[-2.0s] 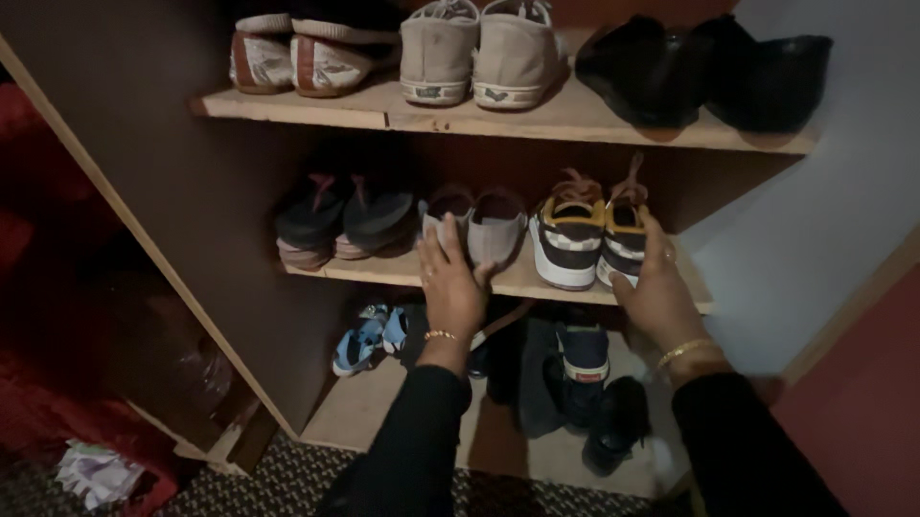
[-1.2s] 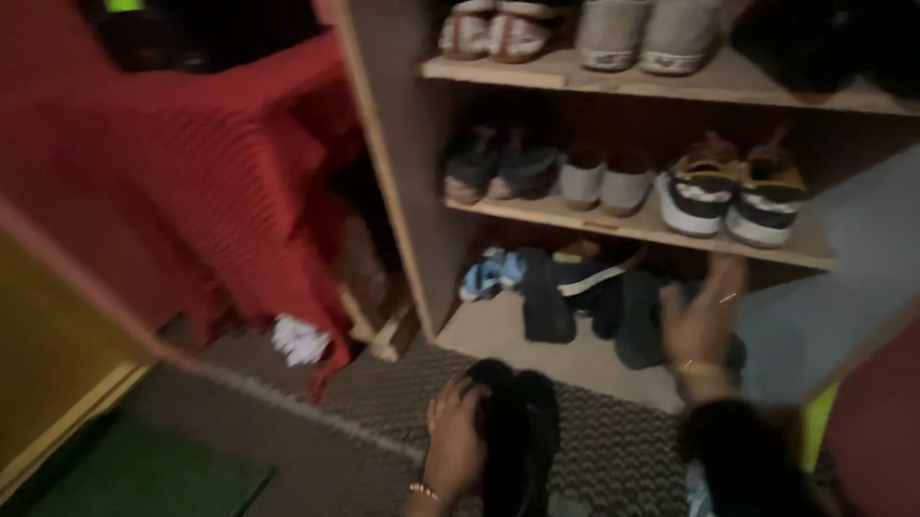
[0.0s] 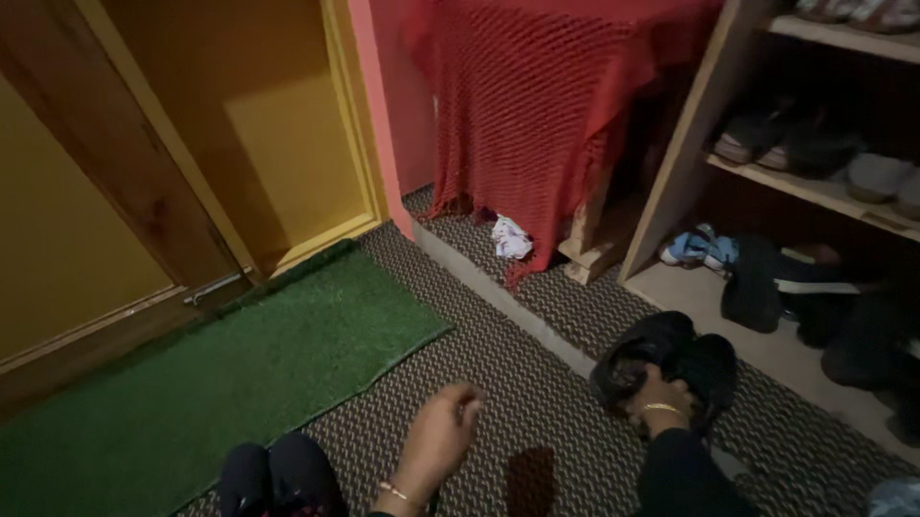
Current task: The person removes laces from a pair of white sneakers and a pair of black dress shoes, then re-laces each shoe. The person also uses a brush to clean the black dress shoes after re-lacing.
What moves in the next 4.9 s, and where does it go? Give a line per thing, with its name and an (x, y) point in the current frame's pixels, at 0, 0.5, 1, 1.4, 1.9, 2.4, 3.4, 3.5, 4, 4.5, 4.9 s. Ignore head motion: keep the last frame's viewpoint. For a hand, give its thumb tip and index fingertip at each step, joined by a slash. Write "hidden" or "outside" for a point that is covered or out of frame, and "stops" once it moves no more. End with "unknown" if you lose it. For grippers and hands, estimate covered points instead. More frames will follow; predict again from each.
glossy black dress shoe: (641, 355) (657, 365) (504, 371) (371, 432) (354, 440) (352, 443) (243, 366) (257, 361) (315, 373) (248, 386) (154, 439)
black leather shoe: (704, 379) (725, 387) (549, 383) (433, 434) (413, 430) (421, 435) (379, 475) stops
black shoelace: hidden hidden hidden hidden hidden hidden hidden hidden hidden (431, 419) (298, 465)
left hand: (477, 406)/(478, 401) (460, 421)/(459, 417) (414, 417)/(411, 412) (370, 466)/(361, 458) (355, 471)/(343, 458) (367, 466)/(365, 462) (232, 397)/(253, 378) (257, 389)/(275, 377) (338, 369)/(358, 384) (377, 448)/(373, 425) (201, 410)/(234, 412)
right hand: (626, 404)/(651, 364) (642, 406)/(656, 389) (517, 380)/(520, 368) (410, 456)/(404, 455) (379, 462)/(385, 442) (426, 423)/(433, 401) (304, 468)/(291, 448) (319, 457)/(300, 440) (379, 378)/(381, 383) (309, 391)/(310, 371) (227, 454)/(225, 423)

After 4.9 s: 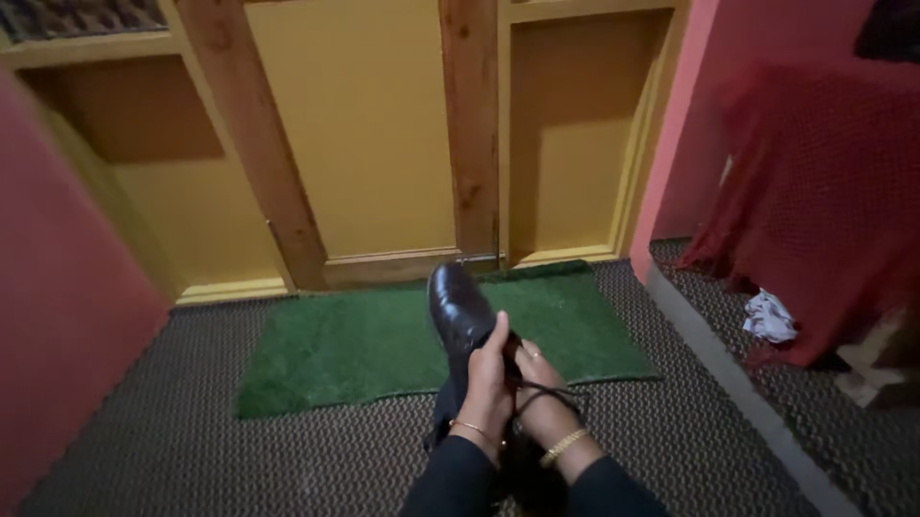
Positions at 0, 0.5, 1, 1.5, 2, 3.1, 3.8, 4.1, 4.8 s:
glossy black dress shoe: (466, 323) (490, 302) (473, 313) (480, 323) (483, 322) (508, 315) stops
black shoelace: (543, 393) (588, 379) (629, 352) (563, 386) (521, 389) (545, 349) (537, 343) (541, 336) (537, 331)
left hand: (498, 319)/(510, 334) (473, 318)/(495, 305) (456, 326)/(475, 315) (467, 333)/(484, 321) (474, 334)/(489, 326) (515, 337)/(515, 325) (528, 340)/(526, 329) (542, 355)/(540, 347) (532, 363)/(537, 353)
right hand: (505, 357)/(505, 337) (548, 353)/(528, 360) (635, 308)/(605, 311) (544, 362)/(541, 364) (520, 388)/(517, 379) (543, 331)/(543, 327) (540, 332)/(541, 325) (536, 343)/(543, 325) (536, 335)/(540, 327)

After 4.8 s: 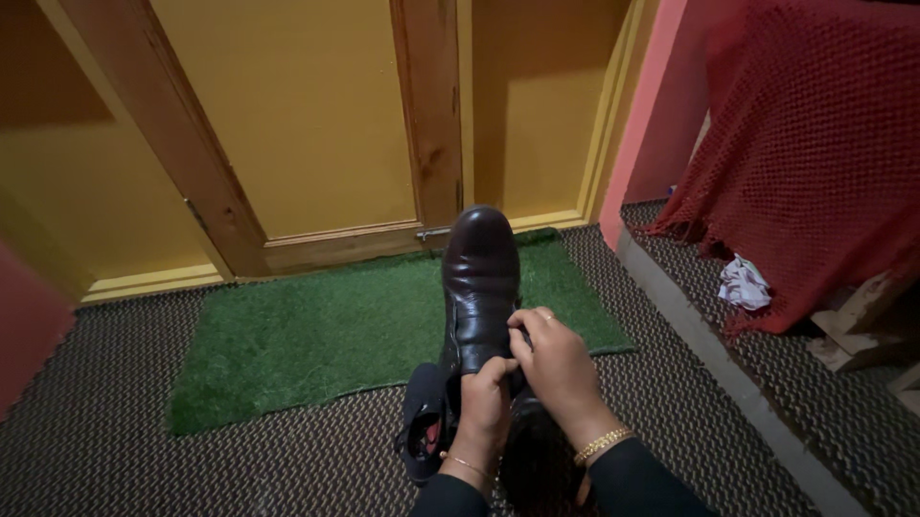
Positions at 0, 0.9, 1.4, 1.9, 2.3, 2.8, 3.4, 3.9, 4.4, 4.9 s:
glossy black dress shoe: (480, 302) (494, 331) (510, 326) (483, 335) (475, 332) (482, 329) (482, 328) (480, 333) (474, 330) (480, 326)
black shoelace: (513, 327) (563, 319) (515, 325) (506, 330) (508, 329) (511, 328) (513, 320) (520, 323) stops
left hand: (508, 359)/(513, 346) (493, 344)/(496, 343) (513, 354)/(515, 347) (519, 354)/(514, 343) (525, 360)/(522, 358) (544, 382)/(543, 385) (546, 374)/(549, 375) (537, 346)/(547, 338) (534, 353)/(542, 340) (528, 353)/(534, 332)
right hand: (513, 333)/(516, 322) (647, 289)/(656, 281) (521, 325)/(519, 318) (508, 336)/(509, 320) (509, 331)/(513, 318) (512, 333)/(529, 330) (514, 327)/(537, 326) (515, 329)/(530, 316) (505, 331)/(530, 327) (506, 326)/(522, 327)

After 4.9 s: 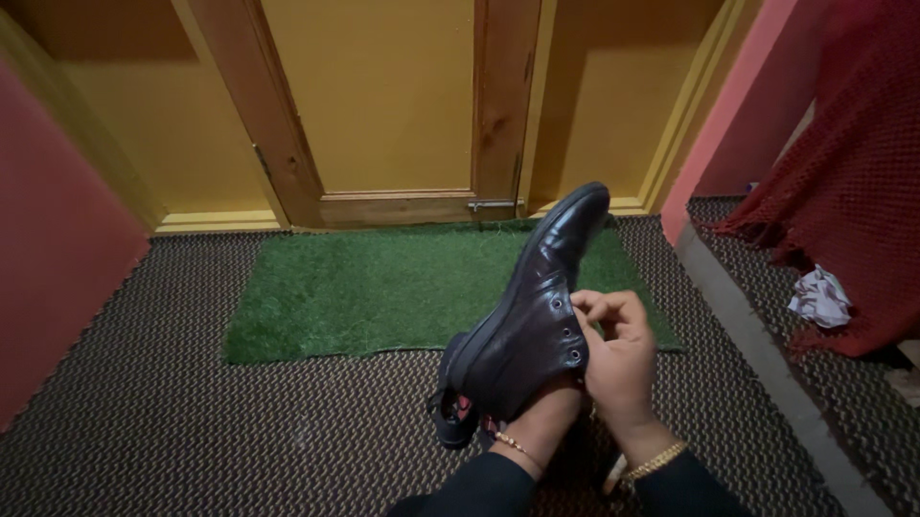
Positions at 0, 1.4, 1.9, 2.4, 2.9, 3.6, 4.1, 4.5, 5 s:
glossy black dress shoe: (532, 309) (487, 294) (488, 295) (487, 293) (471, 323) (438, 317) (435, 323) (432, 306) (440, 313)
black shoelace: (586, 316) (668, 285) (509, 312) (510, 333) (595, 312) (605, 307) (594, 317) (586, 320) (609, 330)
left hand: (579, 342)/(587, 321) (475, 307)/(485, 300) (461, 288)/(479, 286) (483, 293)/(492, 305) (485, 323)/(479, 331) (443, 313)/(444, 320) (435, 316)/(432, 320) (429, 299)/(434, 308) (437, 307)/(441, 315)
right hand: (574, 311)/(592, 314) (890, 295)/(868, 286) (556, 323)/(583, 286) (524, 326)/(519, 331) (636, 298)/(631, 314) (725, 303)/(712, 320) (714, 310)/(703, 305) (709, 318)/(705, 311) (750, 313)/(750, 312)

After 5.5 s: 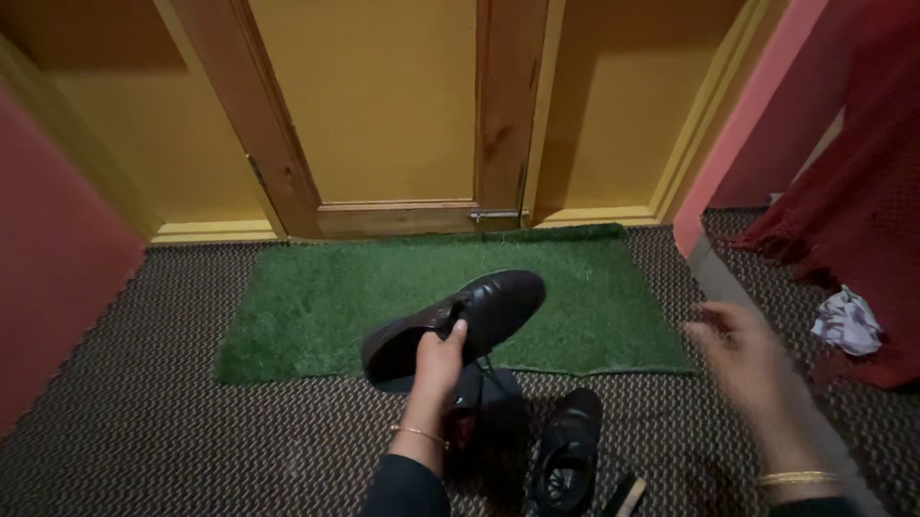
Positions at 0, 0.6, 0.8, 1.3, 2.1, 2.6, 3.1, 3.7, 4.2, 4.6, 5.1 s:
glossy black dress shoe: (457, 326) (492, 319) (494, 318) (471, 336) (457, 326) (464, 353) (463, 351) (485, 345) (520, 309) (553, 361) (555, 370)
black shoelace: (489, 371) (520, 371) (523, 367) (551, 368) (648, 313) (670, 312) (674, 304) (693, 323) (657, 356) (593, 407) (542, 404)
left hand: (463, 324)/(461, 335) (502, 317)/(493, 339) (502, 318)/(493, 339) (496, 331)/(481, 345) (431, 319)/(438, 330) (447, 342)/(448, 347) (438, 336)/(446, 343) (424, 317)/(452, 327) (497, 313)/(508, 307) (527, 372)/(544, 352) (522, 373)/(530, 361)
right hand: (689, 329)/(703, 316) (538, 346)/(541, 353) (533, 353)/(532, 363) (592, 334)/(602, 336) (816, 291)/(821, 333) (900, 281)/(890, 333) (918, 287)/(900, 290) (885, 298)/(862, 310) (863, 308)/(843, 337) (589, 368)/(577, 342) (561, 396)/(549, 384)

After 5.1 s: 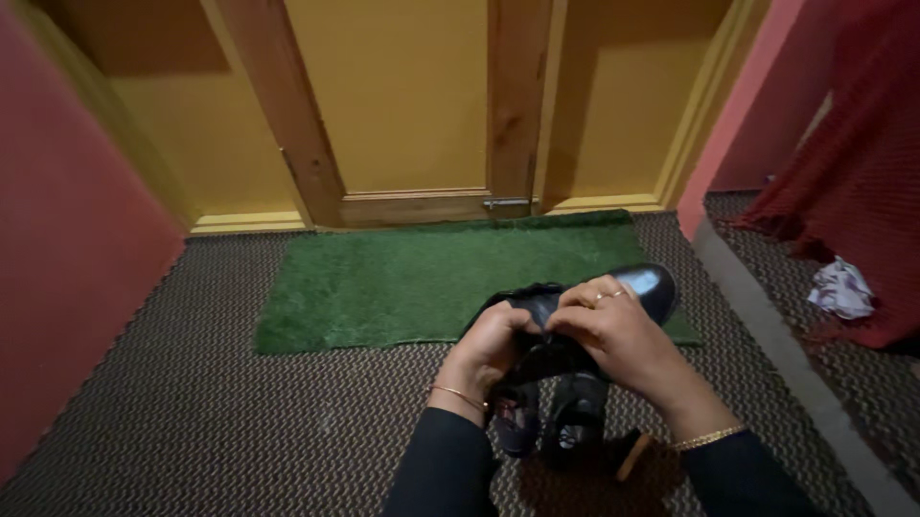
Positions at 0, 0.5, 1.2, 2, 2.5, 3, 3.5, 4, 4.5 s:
glossy black dress shoe: (561, 316) (547, 309) (541, 303) (532, 284) (464, 260) (457, 254) (501, 249) (518, 267) (491, 302)
black shoelace: (549, 339) (524, 327) (517, 339) (511, 333) (500, 311) (526, 325) (521, 301) (562, 282) (636, 318)
left hand: (531, 323)/(538, 313) (515, 316)/(519, 313) (513, 314)/(518, 309) (497, 299)/(497, 299) (418, 268)/(450, 258) (427, 269)/(443, 261) (491, 269)/(488, 258) (528, 287)/(522, 286) (509, 313)/(495, 305)
right hand: (566, 333)/(555, 322) (552, 331)/(531, 320) (537, 335)/(523, 332) (522, 334)/(522, 316) (556, 350)/(566, 354) (614, 368)/(626, 371) (530, 320)/(536, 300) (607, 259)/(596, 243) (829, 276)/(822, 265)

